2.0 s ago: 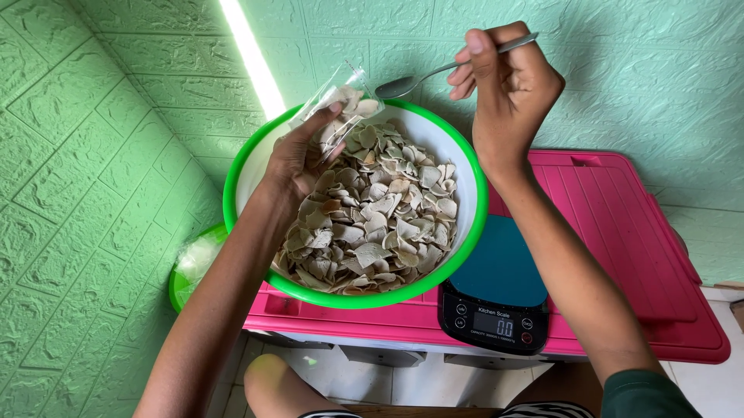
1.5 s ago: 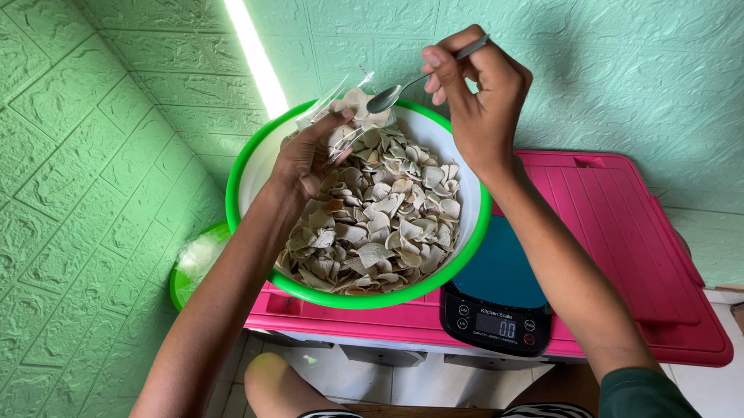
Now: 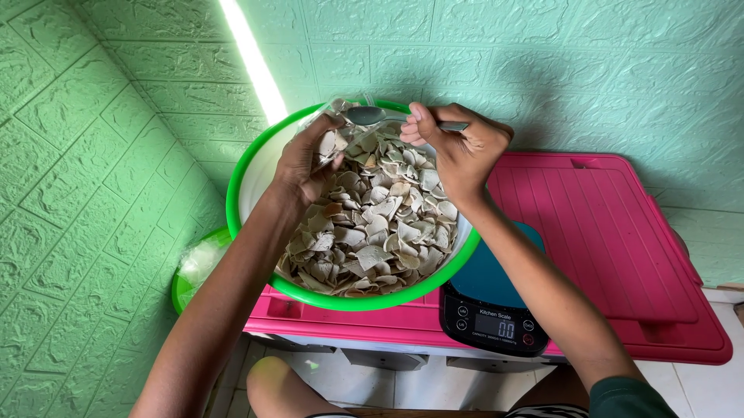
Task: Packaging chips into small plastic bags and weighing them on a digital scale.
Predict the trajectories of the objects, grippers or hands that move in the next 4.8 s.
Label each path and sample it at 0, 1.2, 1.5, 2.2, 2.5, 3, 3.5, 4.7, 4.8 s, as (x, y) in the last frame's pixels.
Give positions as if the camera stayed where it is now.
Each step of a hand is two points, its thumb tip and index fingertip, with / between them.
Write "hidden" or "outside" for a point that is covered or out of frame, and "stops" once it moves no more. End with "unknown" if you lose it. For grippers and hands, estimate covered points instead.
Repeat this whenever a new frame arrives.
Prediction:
metal spoon: (401, 118) (402, 125) (399, 124) (413, 75) (394, 83) (390, 86) (445, 58) (431, 91) (428, 98)
small clear plastic bag: (337, 128) (339, 133) (340, 133) (321, 118) (337, 113) (331, 112) (312, 101) (344, 121) (340, 120)
left hand: (349, 118)/(333, 130) (351, 119)/(340, 129) (348, 122)/(337, 130) (282, 92)/(313, 106) (297, 99)/(325, 106) (299, 99)/(322, 108) (273, 91)/(307, 100) (320, 102)/(332, 113) (318, 103)/(327, 112)
right hand: (404, 103)/(408, 123) (416, 100)/(410, 125) (415, 103)/(408, 130) (460, 27)/(430, 68) (427, 22)/(403, 73) (422, 31)/(401, 75) (511, 8)/(478, 47) (484, 50)/(445, 86) (478, 50)/(440, 92)

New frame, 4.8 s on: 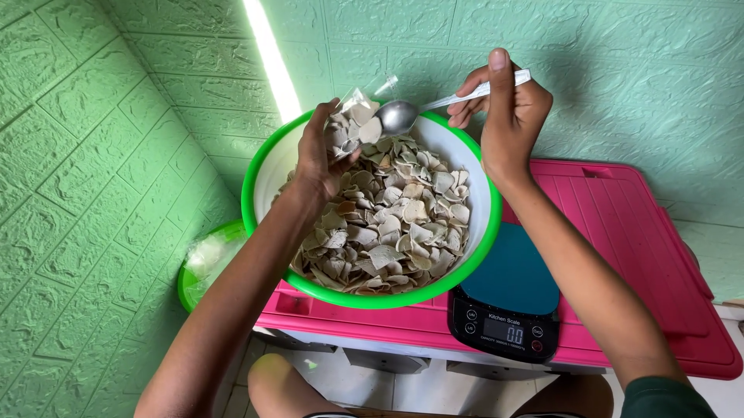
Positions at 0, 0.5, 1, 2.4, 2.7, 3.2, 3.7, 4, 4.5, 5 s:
metal spoon: (448, 101) (404, 118) (421, 99) (446, 200) stops
small clear plastic bag: (356, 120) (362, 124) (347, 120) (396, 61) (483, 96) (561, 239) (531, 277) stops
left hand: (335, 102)/(342, 112) (340, 106)/(346, 119) (324, 103)/(338, 118) (345, 27)/(372, 35) (455, 88)/(454, 87) (501, 115)/(502, 106) (500, 128)/(501, 125) (496, 126)/(497, 124) (468, 107)/(478, 103) (426, 117)/(431, 99)
right hand: (502, 56)/(460, 95) (432, 82)/(411, 111) (474, 73)/(449, 93) (414, 92)/(424, 58) (515, 69)/(511, 63) (575, 203)/(573, 198) (518, 252)/(514, 247) (516, 252)/(513, 240) (566, 190)/(554, 198) (533, 225)/(530, 227)

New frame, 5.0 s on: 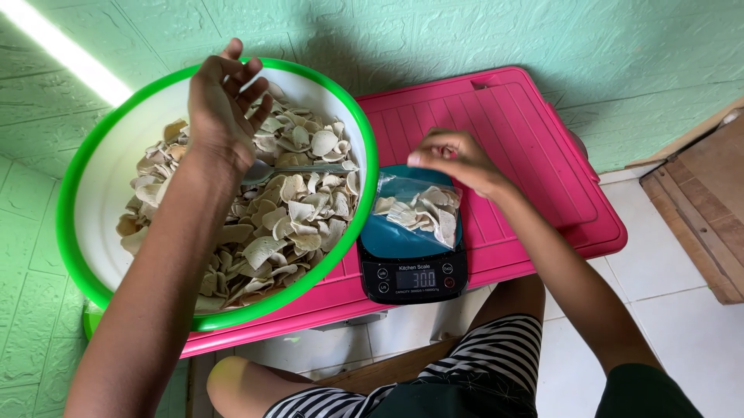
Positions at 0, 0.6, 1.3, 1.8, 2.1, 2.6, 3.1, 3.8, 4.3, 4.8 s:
small clear plastic bag: (421, 212) (434, 158) (524, 74) (544, 80) (536, 75) (541, 67) (537, 61) (500, 69) (402, 98) (373, 111)
left hand: (236, 71)/(241, 44) (257, 79)/(259, 55) (279, 80)/(287, 62) (196, 228)/(253, 224) (331, 336)/(334, 330) (315, 313)/(315, 311) (429, 341)/(443, 329) (470, 302)/(491, 278) (451, 333)/(446, 336) (375, 355)/(380, 337)
right hand: (411, 162)/(413, 164) (450, 127)/(447, 127) (569, 52)/(563, 53) (587, 60)/(580, 62) (576, 53)/(569, 55) (582, 46)/(574, 48) (577, 37)/(570, 41) (526, 41)/(524, 45) (410, 73)/(406, 67) (396, 81)/(396, 65)

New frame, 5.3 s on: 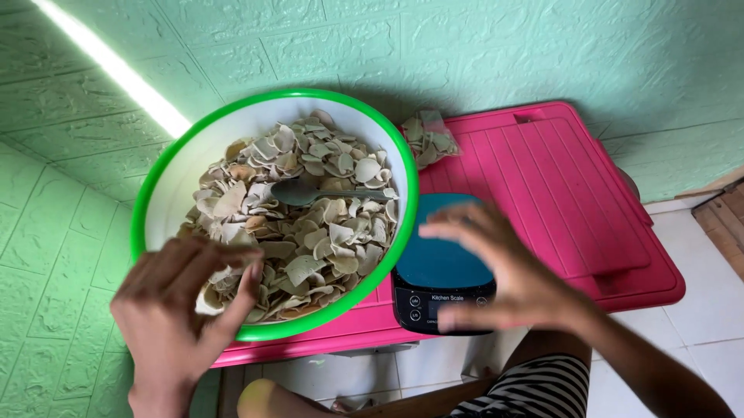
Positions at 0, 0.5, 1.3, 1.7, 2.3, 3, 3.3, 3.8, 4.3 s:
metal spoon: (329, 193) (329, 193) (329, 193) (310, 198) (34, 187) (100, 183) (126, 140) (366, 61) (414, 74)
small clear plastic bag: hidden hidden hidden hidden hidden (84, 267) outside (215, 85) (316, 109)
left hand: (252, 259)/(253, 263) (258, 283)/(257, 324) (204, 276)/(227, 296) (73, 321)/(95, 313) (183, 329)/(167, 325) (62, 252)/(61, 257) outside (226, 118)/(217, 60) (321, 88)/(312, 71)
right hand: (444, 304)/(427, 226) (447, 331)/(419, 242) (374, 191)/(363, 188) (351, 203)/(354, 196) outside (87, 245)/(67, 226) (22, 195)/(33, 137) (302, 47)/(300, 40) (366, 49)/(369, 80)

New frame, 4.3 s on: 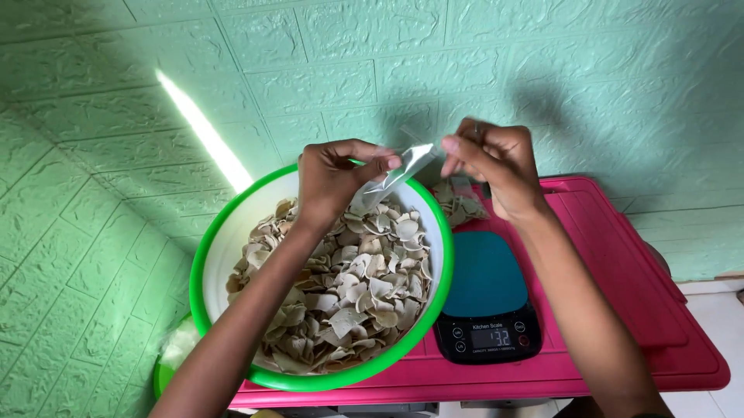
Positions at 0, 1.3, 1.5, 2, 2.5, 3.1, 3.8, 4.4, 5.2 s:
metal spoon: (479, 151) (447, 185) (435, 211) (435, 224) (433, 222) (476, 173) (454, 209) (428, 245) (405, 248)
small clear plastic bag: (393, 176) (390, 188) (393, 203) (361, 159) (372, 176) (266, 133) (272, 141) (286, 165) (281, 166)
left hand: (400, 160)/(392, 146) (386, 150)/(395, 163) (383, 162)/(399, 175) (300, 135)/(370, 84) (349, 128)/(362, 154) (192, 110)/(218, 135) (212, 123)/(227, 138) (231, 147)/(244, 156) (233, 154)/(247, 159)
right hand: (446, 133)/(444, 156) (403, 214)/(390, 203) (399, 231)/(367, 234) (418, 212)/(377, 122) (405, 159)/(367, 145) (467, 107)/(476, 170) (476, 149)/(459, 208) (439, 239)/(432, 243) (411, 245)/(409, 256)

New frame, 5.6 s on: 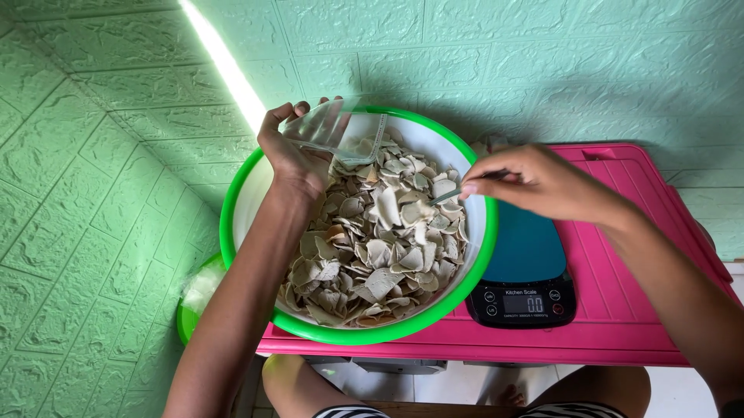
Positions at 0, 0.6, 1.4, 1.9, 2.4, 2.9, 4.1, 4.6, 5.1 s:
metal spoon: (449, 195) (394, 126) (405, 94) (391, 98) (484, 164) (445, 198) (465, 127) (410, 111) (457, 162)
small clear plastic bag: (335, 131) (347, 135) (326, 123) (311, 112) (289, 97) (326, 106) (339, 127) (357, 129) (328, 118)
left hand: (291, 108)/(299, 116) (306, 107)/(314, 108) (299, 101)/(322, 111) (285, 99)/(310, 103) (254, 108)/(276, 104) (285, 104)/(303, 97) (296, 121)/(323, 113) (319, 116)/(337, 128) (293, 107)/(322, 110)
right hand: (468, 193)/(455, 195) (398, 124)/(410, 144) (423, 93)/(418, 86) (439, 89)/(427, 96) (499, 166)/(490, 161) (463, 199)/(459, 197) (489, 131)/(481, 121) (420, 115)/(421, 109) (469, 167)/(466, 160)

